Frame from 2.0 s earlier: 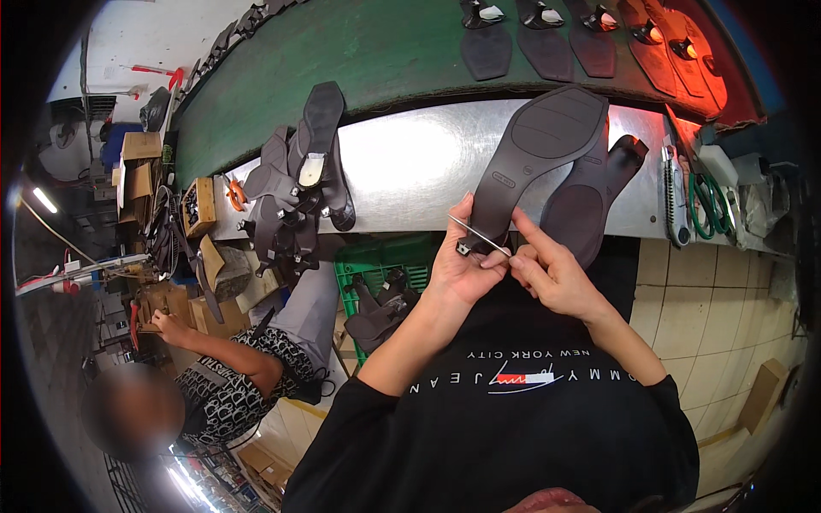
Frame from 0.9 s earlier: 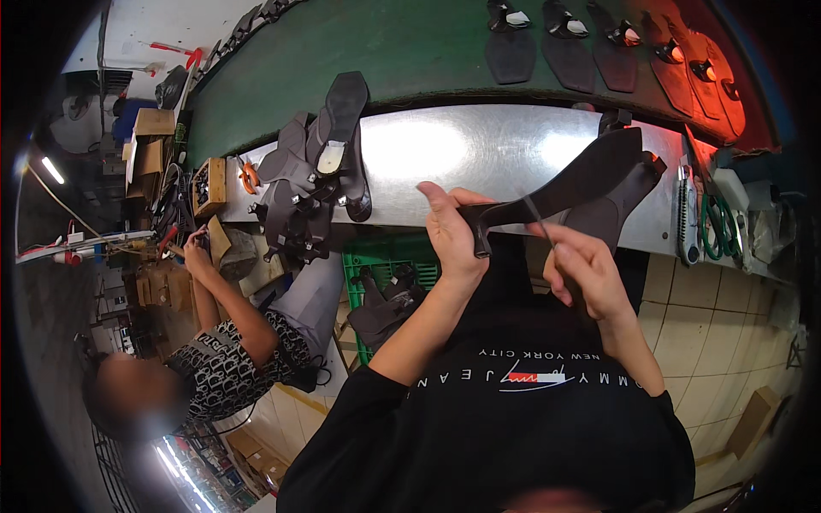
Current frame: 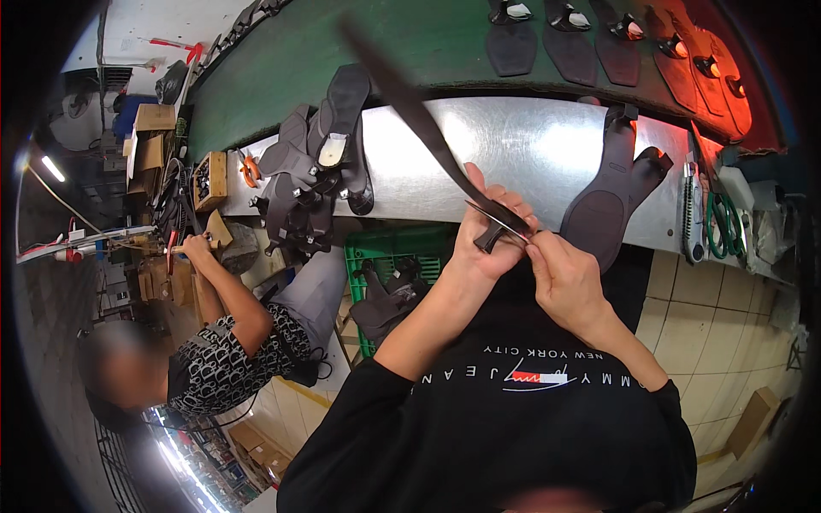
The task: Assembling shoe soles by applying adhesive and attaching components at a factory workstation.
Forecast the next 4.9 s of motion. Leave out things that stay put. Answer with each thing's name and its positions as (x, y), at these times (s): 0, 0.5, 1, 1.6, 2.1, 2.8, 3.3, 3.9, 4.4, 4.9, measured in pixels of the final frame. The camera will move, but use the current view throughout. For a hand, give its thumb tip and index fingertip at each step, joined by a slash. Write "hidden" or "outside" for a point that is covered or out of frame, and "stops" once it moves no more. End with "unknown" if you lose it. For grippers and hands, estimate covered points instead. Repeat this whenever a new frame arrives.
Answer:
awl with wooden handle: (529, 242) (500, 276) (604, 152) (604, 164) (619, 178) (614, 173) stops
black sole with slim heel: (430, 135) (437, 113) (298, 132) (298, 132) (298, 132) (298, 132) (298, 132) (298, 132) (298, 132) hidden
black square-toe sole: (512, 41) (512, 41) (512, 41) (507, 44) (498, 33) (565, 241) (564, 262) (564, 261) (577, 270) (600, 274)
small black heel with white top: (513, 12) (513, 12) (513, 12) (502, 18) (479, 4) (504, 234) (503, 237) (505, 239) (513, 243) (525, 260)
left hand: (461, 167)/(482, 211) (434, 158)/(455, 180) (245, 165)/(236, 163) (500, 21)/(484, 20) (477, 20)/(471, 11) (489, 238)/(492, 203) (498, 251)/(499, 217) (500, 255)/(504, 217) (501, 263)/(510, 227) (496, 267)/(524, 244)
right hand: (531, 249)/(539, 249) (517, 278)/(521, 274) (611, 185)/(606, 160) (608, 191)/(607, 159) (637, 197)/(645, 167) (566, 284)/(589, 250) (557, 286)/(564, 236) (558, 283)/(561, 233) (555, 284)/(554, 235) (551, 281)/(547, 239)

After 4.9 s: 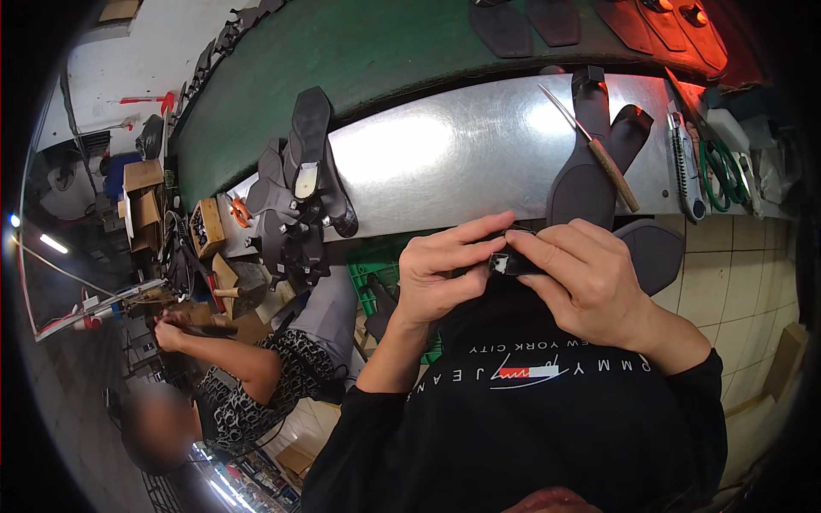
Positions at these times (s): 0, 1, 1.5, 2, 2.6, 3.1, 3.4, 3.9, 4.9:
awl with wooden handle: (593, 145) (593, 145) (593, 145) (593, 145) (593, 145) (593, 145) (592, 153) (513, 241) (526, 229)
black square-toe sole: (590, 259) (568, 250) (565, 245) (576, 245) (593, 250) (440, 144) (459, 143) (516, 131) (525, 152)
small black heel with white top: (504, 262) (503, 235) (498, 235) (497, 268) (492, 263) (364, 244) (413, 227) (462, 238) (433, 247)
left hand: (481, 270)/(502, 243) (493, 253)/(508, 212) (487, 235)/(497, 191) (498, 245)/(509, 225) (515, 243)/(504, 242) (362, 218)/(371, 199) (406, 200)/(423, 186) (458, 181)/(477, 187) (385, 187)/(455, 206)
right hand: (537, 277)/(522, 237) (532, 286)/(527, 259) (533, 274)/(532, 258) (538, 260)/(549, 241) (533, 255)/(539, 239) (627, 103)/(622, 98) (585, 137)/(584, 128) (517, 251)/(502, 196) (536, 240)/(520, 247)

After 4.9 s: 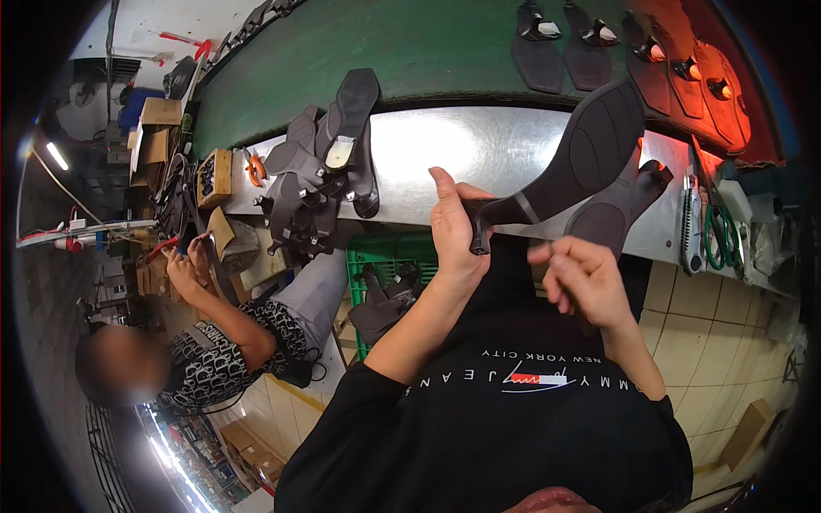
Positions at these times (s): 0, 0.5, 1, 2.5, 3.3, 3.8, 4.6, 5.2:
awl with wooden handle: (552, 244) (496, 301) (529, 255) (541, 249) (533, 253) (597, 234) (612, 165) (618, 170)
black square-toe sole: (571, 173) (577, 152) (443, 120) (500, 167) (448, 146) (327, 117) (296, 145) (296, 145)
small black heel with white top: (480, 233) (482, 233) (498, 242) (514, 246) (531, 227) (384, 195) hidden hidden
black square-toe sole: (536, 56) (536, 56) (536, 56) (536, 56) (536, 56) (536, 56) (516, 61) (532, 47)
small black heel with white top: (541, 29) (541, 29) (541, 29) (541, 29) (541, 29) (541, 29) (525, 23) (540, 4)
left hand: (430, 174)/(488, 209) (434, 167)/(486, 202) (470, 173)/(491, 215) (482, 179)/(535, 179) (472, 189)/(509, 171) (345, 151)/(370, 159) (515, 29)/(499, 24) (519, 25)/(509, 10)
right hand: (557, 256)/(541, 260) (505, 297)/(508, 294) (528, 262)/(541, 268) (542, 255)/(528, 212) (532, 251)/(521, 214) (597, 213)/(575, 182) (610, 169)/(607, 150) (612, 190)/(620, 169)

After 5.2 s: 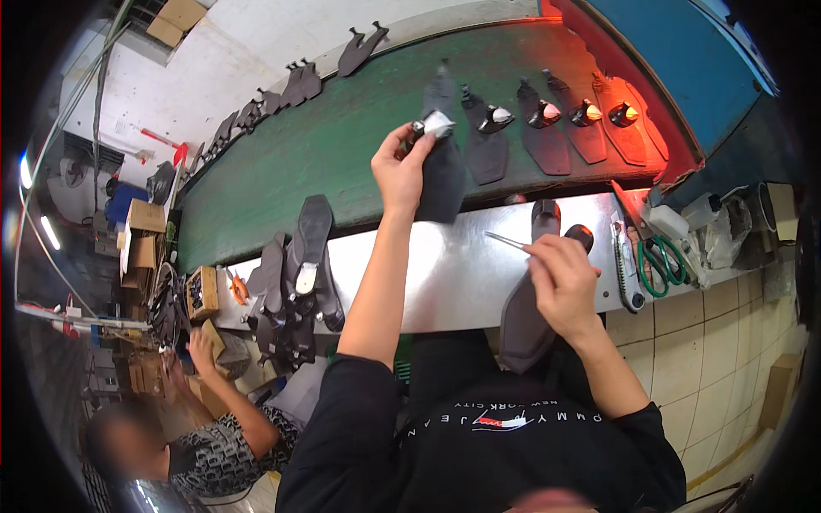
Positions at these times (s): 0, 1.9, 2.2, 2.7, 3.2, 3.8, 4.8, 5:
black square-toe sole: (441, 160) (503, 340) (513, 348) (538, 352) (517, 334) (517, 341) (525, 344) (527, 345)
small black heel with white top: (432, 127) (462, 329) (464, 336) (474, 348) (475, 324) (474, 327) (463, 359) (463, 361)
left hand: (429, 140)/(420, 127) (462, 342)/(464, 309) (455, 349)/(463, 317) (455, 354)/(474, 332) (460, 334)/(477, 302) (468, 338)/(481, 308) (467, 341)/(482, 324) (472, 340)/(482, 328)
right hand: (531, 268)/(533, 248) (504, 354)/(496, 318) (503, 360)/(495, 324) (500, 362)/(490, 327) (500, 344)/(494, 318) (496, 367)/(492, 346) (498, 349)/(511, 342) (496, 351)/(504, 340)

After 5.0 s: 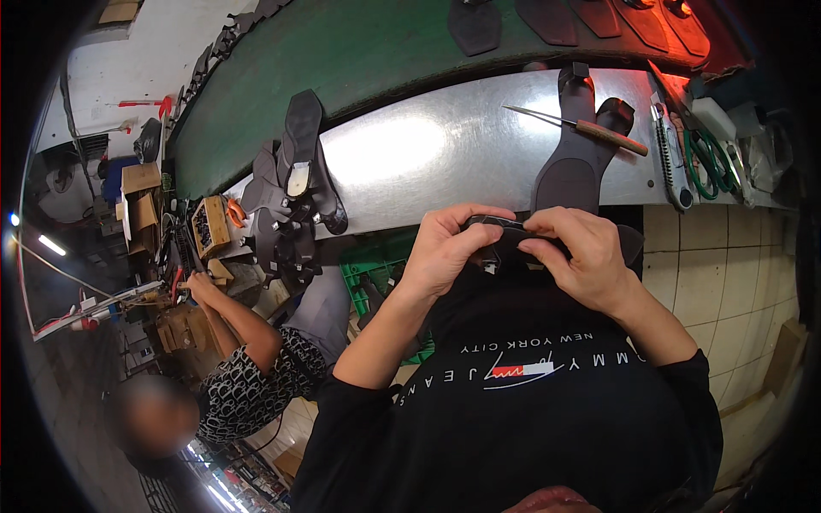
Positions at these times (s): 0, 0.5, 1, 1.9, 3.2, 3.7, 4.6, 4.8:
awl with wooden handle: (576, 126) (576, 126) (568, 121) (529, 223) (478, 275) (498, 238) (490, 208) (488, 220)
black square-toe sole: (564, 239) (552, 252) (445, 139) (524, 130) (533, 149) (483, 109) (520, 138) (514, 142)
small black heel with white top: (489, 256) (488, 278) (411, 219) (477, 236) (452, 228) (463, 234) (474, 215) (477, 222)
left hand: (498, 231)/(509, 216) (504, 248)/(507, 239) (392, 197)/(406, 183) (458, 181)/(475, 190) (397, 177)/(447, 195) (423, 173)/(459, 185) (455, 198)/(477, 199) (456, 199)/(477, 204)
right hand: (529, 244)/(539, 231) (529, 256)/(534, 249) (569, 128)/(564, 110) (529, 216)/(510, 195) (484, 277)/(485, 275) (496, 245)/(508, 248) (474, 233)/(458, 189) (478, 222)/(464, 199)

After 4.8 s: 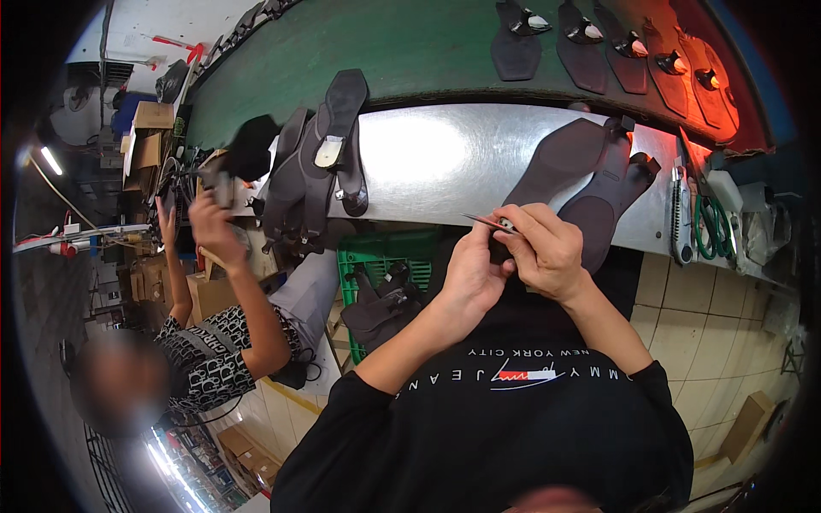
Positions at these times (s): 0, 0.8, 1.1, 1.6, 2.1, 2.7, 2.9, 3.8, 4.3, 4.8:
awl with wooden handle: (516, 233) (617, 178) (658, 192) (655, 224) (574, 206) (534, 250) (532, 258) (549, 259) (543, 259) (543, 270)
black square-toe sole: (552, 169) (344, 112) (303, 139) stops
small black heel with white top: (503, 233) (332, 180) hidden hidden hidden hidden hidden hidden hidden hidden
black sole with block heel: (595, 205) (595, 205) (595, 205) (596, 203) (420, 156) (422, 271) (436, 308) (442, 315) (446, 313) (435, 302)
left hand: (486, 208)/(504, 217) (308, 169)/(318, 160) (285, 176)/(264, 174) (612, 133)/(613, 120) (498, 132)/(529, 132) (462, 178)/(531, 205) (468, 189)/(523, 216) (493, 211)/(542, 228) (496, 217)/(538, 225) (499, 219)/(536, 226)
right hand: (505, 233)/(501, 208) (613, 187)/(605, 157) (659, 189)/(654, 166) (659, 214)/(641, 190) (575, 211)/(573, 158) (533, 255)/(530, 200) (532, 259)/(524, 215) (547, 253)/(537, 223) (541, 258)/(534, 224) (540, 266)/(534, 228)

